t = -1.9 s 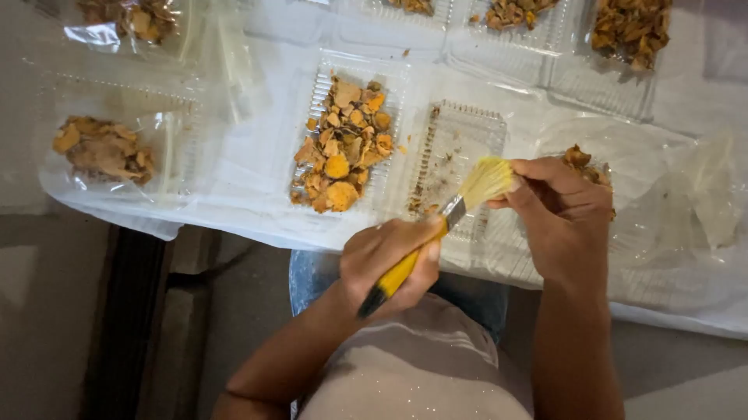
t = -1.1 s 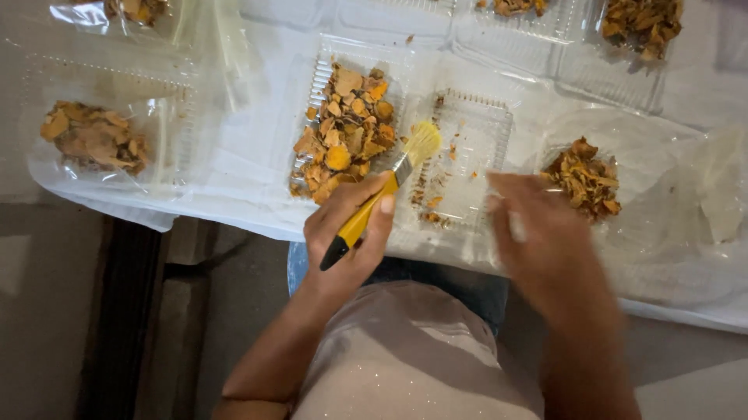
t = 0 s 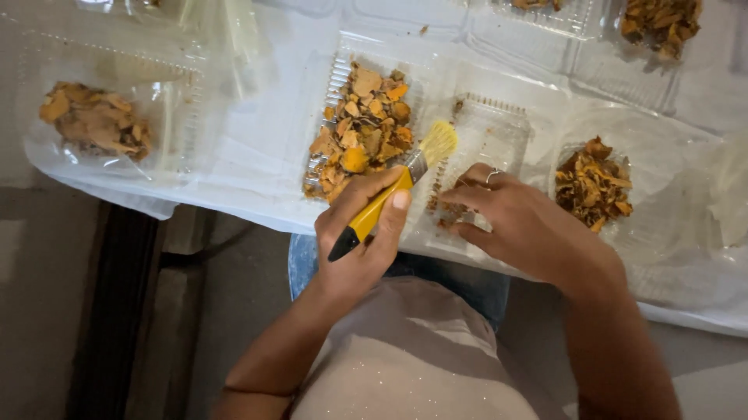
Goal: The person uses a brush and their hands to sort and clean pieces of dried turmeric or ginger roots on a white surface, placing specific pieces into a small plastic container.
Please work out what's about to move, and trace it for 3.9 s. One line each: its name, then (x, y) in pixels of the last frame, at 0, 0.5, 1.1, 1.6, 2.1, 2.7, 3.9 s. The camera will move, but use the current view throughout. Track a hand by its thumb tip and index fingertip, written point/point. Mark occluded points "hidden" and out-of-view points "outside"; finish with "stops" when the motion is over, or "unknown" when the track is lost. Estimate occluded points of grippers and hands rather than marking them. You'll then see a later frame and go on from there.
yellow paintbrush: (394, 190) (395, 190) (396, 188) (412, 223) (390, 205) (381, 198) (325, 177)
left hand: (402, 201)/(397, 173) (403, 202)/(399, 175) (401, 193)/(398, 168) (400, 239)/(409, 214) (388, 216)/(391, 194) (381, 207)/(381, 183) (308, 198)/(303, 171)
right hand: (443, 231)/(434, 203) (445, 235)/(436, 236) (447, 229)/(439, 227) (532, 188)/(531, 176) (627, 200)/(615, 185) (430, 226)/(451, 203) (627, 189)/(625, 175)

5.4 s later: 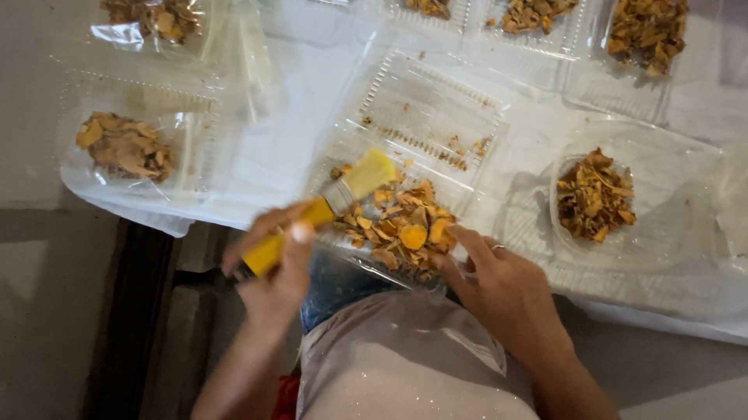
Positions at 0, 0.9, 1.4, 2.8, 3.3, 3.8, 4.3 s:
yellow paintbrush: (316, 211) (345, 251) (384, 243) (398, 125) stops
clear rectangular clamshell box with turmeric slices: (409, 169) (386, 166) (409, 140) stops
small clear plastic bag: (727, 199) (727, 199) (727, 199) outside (725, 203) (709, 192) (686, 188)
bunch of small dried turmeric scraps: (595, 195) (595, 195) (595, 195) (595, 195) (595, 198) (625, 190) (634, 183)
left hand: (301, 228)/(303, 217) (336, 240)/(350, 245) (377, 239)/(388, 223) (604, 179)/(631, 168) (553, 175)/(572, 180) (609, 179)/(636, 169) (605, 179)/(642, 149)
right hand: (440, 265)/(452, 233) (565, 230)/(569, 208) (709, 217)/outside (689, 233)/outside (666, 247)/(726, 151) (654, 240)/(718, 143) (633, 228)/(696, 134)

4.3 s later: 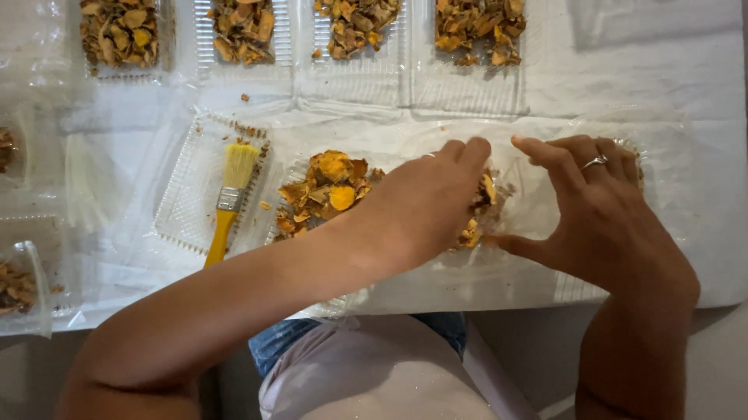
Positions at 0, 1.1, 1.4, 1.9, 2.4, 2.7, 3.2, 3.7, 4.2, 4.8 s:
small clear plastic bag: (538, 196) (541, 195) (563, 193) (579, 186) (580, 191) (581, 192) (566, 193) (558, 194) (544, 189) (541, 189)
bunch of small dried turmeric scraps: (482, 204) (460, 228) (460, 228) (493, 223) (490, 209) (488, 197) (482, 168) (495, 178) (493, 175) (497, 180)
left hand: (448, 209)/(477, 170) (506, 191)/(491, 195) (534, 189)/(513, 179) (483, 210)/(487, 195) (477, 213)/(486, 212) (472, 221)/(486, 221) (509, 185)/(513, 176) (508, 186)/(511, 174) (510, 163)/(487, 171) (470, 193)/(493, 153)
right hand: (497, 246)/(524, 144) (495, 251)/(528, 153) (514, 250)/(554, 151) (539, 236)/(585, 135) (539, 240)/(576, 138) (539, 244)/(575, 139) (519, 240)/(560, 147) (513, 247)/(543, 145) (498, 235)/(524, 140) (504, 239)/(525, 139)

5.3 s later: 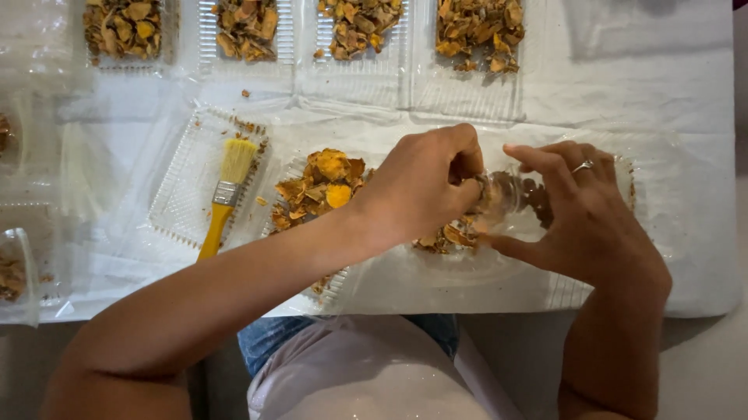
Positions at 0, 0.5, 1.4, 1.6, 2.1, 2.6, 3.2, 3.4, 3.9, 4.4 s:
small clear plastic bag: (526, 198) (539, 196) (523, 206) (529, 207) (549, 204) stops
bunch of small dried turmeric scraps: (500, 194) (516, 194) (528, 203) (540, 207) (557, 204) (560, 206) (558, 205) (559, 204) (558, 203) (557, 198)
left hand: (467, 182)/(472, 181) (494, 197)/(515, 182) (505, 221)/(490, 197) (509, 218)/(499, 194) (519, 200)/(488, 183) (436, 205)/(455, 185) (441, 226)/(480, 183) (436, 215)/(462, 193) (439, 208)/(455, 202) (454, 186)/(473, 181)
right hand: (490, 245)/(514, 153) (499, 241)/(527, 152) (482, 252)/(511, 166) (484, 249)/(519, 166) (497, 247)/(542, 157) (499, 239)/(544, 149) stops

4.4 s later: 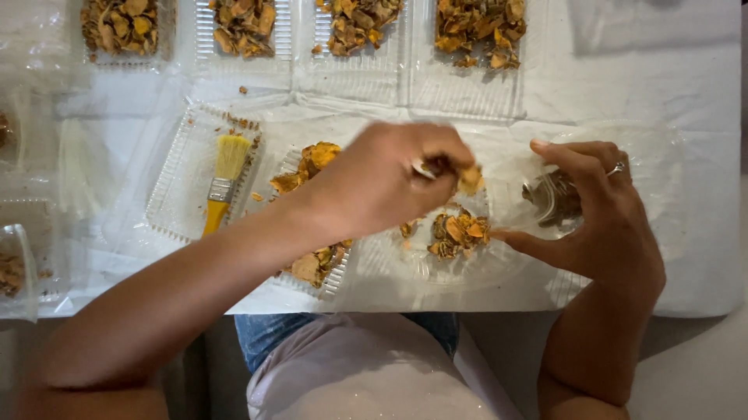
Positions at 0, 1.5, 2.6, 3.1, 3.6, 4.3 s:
small clear plastic bag: (549, 196) (538, 200) (543, 207) (524, 212) (534, 217) (584, 212)
bunch of small dried turmeric scraps: (559, 196) (540, 203) (543, 208) (521, 208) (533, 215) (587, 214)
left hand: (454, 183)/(473, 177) (491, 203)/(482, 196) (511, 208)/(527, 176) (529, 227)/(512, 207) (531, 210)/(520, 206) (502, 228)/(499, 185)
right hand: (495, 238)/(542, 148) (490, 243)/(532, 152) (493, 256)/(548, 158) (474, 252)/(530, 154) (476, 259)/(550, 153) (510, 242)/(604, 138)

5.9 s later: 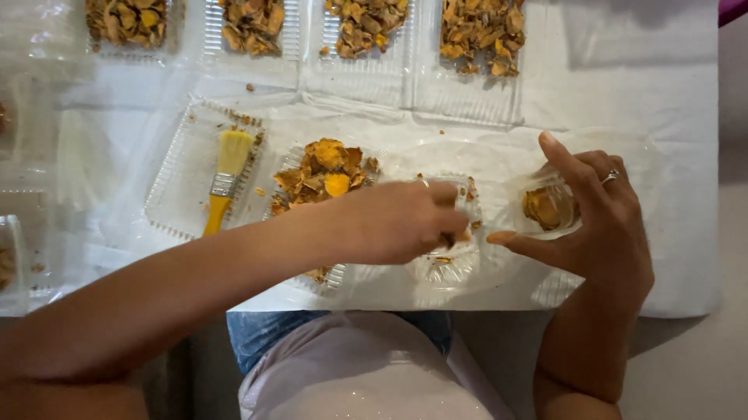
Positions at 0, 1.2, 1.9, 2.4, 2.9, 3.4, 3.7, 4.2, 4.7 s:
small clear plastic bag: (547, 205) (512, 211) (517, 215) (537, 204) (527, 219) (539, 209) (533, 221) (557, 207) (549, 197)
bunch of small dried turmeric scraps: (547, 207) (503, 211) (514, 216) (543, 203) (542, 218) (542, 209) (536, 224) (557, 209) (549, 197)
left hand: (436, 239)/(457, 240) (486, 218)/(509, 173) (501, 224)/(497, 186) (513, 216)/(493, 198) (511, 223)/(499, 205) (534, 223)/(529, 202) (502, 215)/(497, 204) (441, 182)/(457, 163) (373, 175)/(413, 145)
right hand: (492, 240)/(549, 146) (467, 237)/(514, 151) (467, 260)/(523, 156) (501, 278)/(595, 138) (482, 264)/(523, 169) (494, 258)/(538, 166) (481, 267)/(520, 171) (512, 253)/(558, 172) (511, 237)/(558, 168)

